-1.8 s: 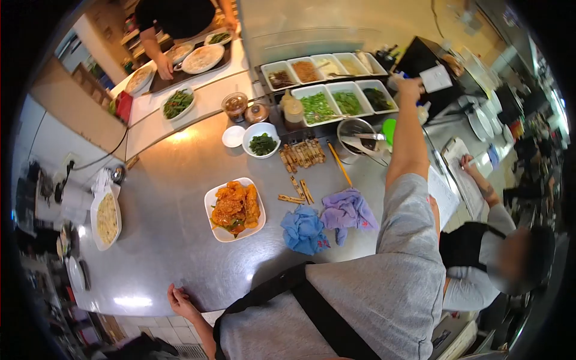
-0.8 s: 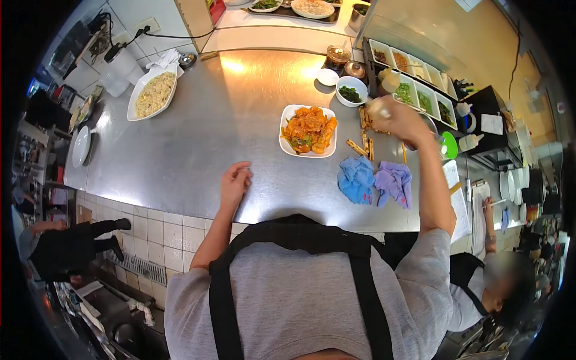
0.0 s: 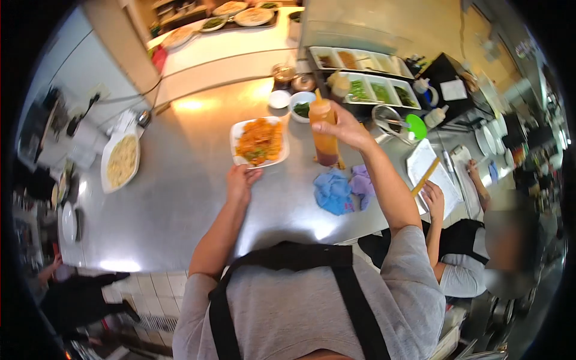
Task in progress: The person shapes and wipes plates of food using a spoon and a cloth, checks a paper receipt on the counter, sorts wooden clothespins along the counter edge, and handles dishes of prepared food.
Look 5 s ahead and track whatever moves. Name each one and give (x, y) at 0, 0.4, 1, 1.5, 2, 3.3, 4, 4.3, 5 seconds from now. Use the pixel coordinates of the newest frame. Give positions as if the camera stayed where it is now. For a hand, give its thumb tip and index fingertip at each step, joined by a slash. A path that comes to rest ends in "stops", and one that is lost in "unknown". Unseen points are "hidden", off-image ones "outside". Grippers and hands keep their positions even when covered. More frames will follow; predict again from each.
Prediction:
white square plate of orange food: (259, 142) (226, 89) (222, 73) stops
squeeze bottle of orange-brown sauce: (324, 131) (428, 76) (426, 101) stops
left hand: (246, 164)/(250, 161) (215, 104)/(218, 103) (174, 176)/(176, 171) (174, 197)/(174, 193) (175, 195)/(175, 192) (219, 237)/(206, 224) (225, 249)/(207, 225) stops
right hand: (313, 126)/(313, 107) (417, 72)/(434, 67) (426, 84)/(440, 85) outside outside (239, 233)/(236, 220) (232, 254)/(222, 246) stops

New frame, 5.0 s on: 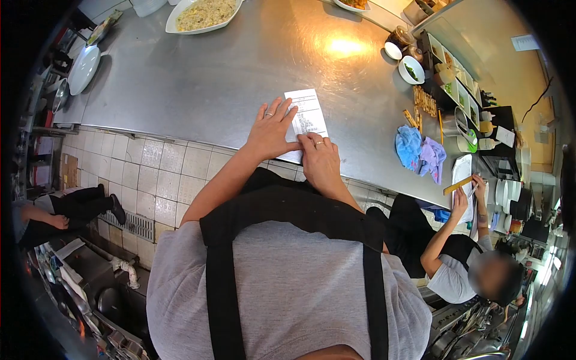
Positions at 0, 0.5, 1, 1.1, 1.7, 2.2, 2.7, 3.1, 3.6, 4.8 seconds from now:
right hand: (307, 152)/(301, 137) (307, 152)/(304, 140) (309, 151)/(306, 139) (309, 150)/(307, 139) (309, 150)/(307, 139) (310, 150)/(307, 139) (309, 150)/(306, 138) (307, 147)/(302, 130) (301, 151)/(290, 138) (308, 141)/(301, 123)

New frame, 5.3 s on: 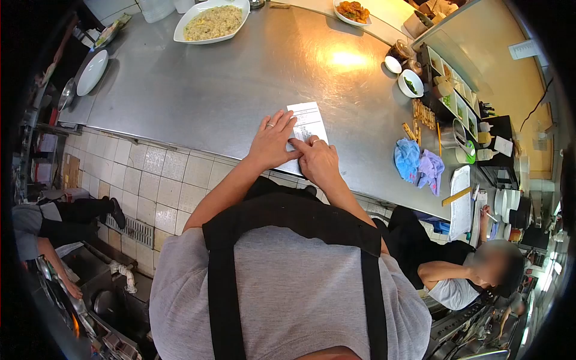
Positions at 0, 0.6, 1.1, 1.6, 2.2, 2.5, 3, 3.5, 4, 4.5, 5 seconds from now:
white paper receipt: (307, 126) (307, 127) (306, 128) (307, 128) (349, 107) (430, 34) hidden hidden hidden hidden hidden
right hand: (304, 156)/(294, 142) (345, 139)/(344, 133) (320, 136)/(326, 135) (319, 140)/(326, 137) (360, 113)/(359, 107) (443, 47)/(437, 41) unknown

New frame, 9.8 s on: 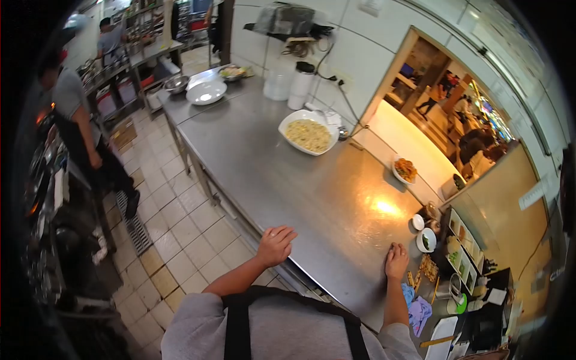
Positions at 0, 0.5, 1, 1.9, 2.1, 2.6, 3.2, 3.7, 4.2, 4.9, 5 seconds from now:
purple cloth: (419, 315) (419, 315) (419, 315) (419, 315) (419, 315) (419, 315) (422, 282) (263, 172) (275, 127) (192, 136) (181, 149)
left hand: (290, 244)/(295, 234) (289, 244)/(294, 233) (288, 244)/(293, 230) (286, 237)/(292, 226) (292, 238)/(298, 228) (290, 240)/(297, 230) (345, 261)/(349, 255) (274, 176)/(270, 164) (285, 123)/(284, 114) (194, 133)/(193, 132) (185, 147)/(184, 145)
right hand: (392, 252)/(395, 245) (392, 251)/(395, 244) (392, 251)/(398, 243) (392, 248)/(397, 243) (394, 251)/(399, 245) (413, 279)/(418, 275) (420, 292)/(428, 279) (327, 246)/(334, 233) (307, 234)/(315, 220) (316, 229)/(322, 217) (330, 225)/(333, 215)

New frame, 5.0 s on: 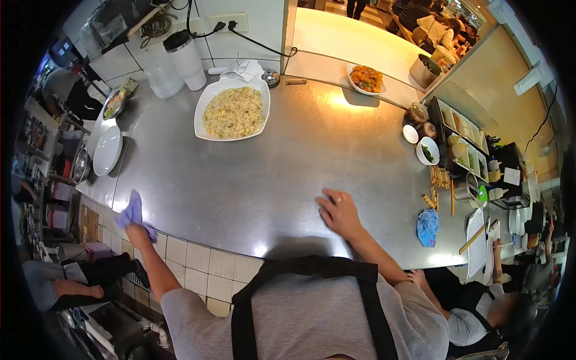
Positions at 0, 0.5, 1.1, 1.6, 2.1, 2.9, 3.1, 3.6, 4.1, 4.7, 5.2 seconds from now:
purple cloth: (134, 216) (206, 330) (261, 199) (367, 215) (348, 198) (348, 198) (348, 198) (366, 144) (380, 134) stops
blue cloth: (428, 228) (428, 228) (428, 228) (433, 231) (450, 238) (450, 238) (450, 238) (450, 238) (450, 238) (463, 207) (433, 271)
large bunch of wooden clothespins: (440, 178) (440, 178) (440, 178) (440, 178) (440, 176) (430, 211) (422, 226) stops
small bunch of wooden clothespins: (430, 201) (430, 201) (430, 201) (430, 201) (431, 202) (412, 212) (408, 220) stops
single wooden clothespin: (296, 82) (296, 82) (296, 82) (296, 82) (296, 82) (296, 82) (296, 82) (296, 82) (340, 136) (396, 225) (395, 235)
left hand: (134, 219)/(132, 217) (185, 314)/(184, 317) (285, 197)/(285, 189) (407, 214)/(404, 207) (433, 212)/(440, 195) (411, 229)/(423, 217) (403, 238)/(415, 220) (372, 139)/(368, 122) (334, 152)/(335, 140) (397, 250)/(402, 235) (375, 266)/(379, 258)
right hand: (324, 211)/(320, 200) (312, 100)/(313, 77) (352, 179)/(354, 178) (433, 244)/(439, 236) (443, 192)/(448, 181) (430, 220)/(431, 208) (419, 238)/(420, 226) (418, 239)/(427, 224) (444, 244)/(455, 237) (467, 215)/(469, 208) (440, 278)/(440, 271)

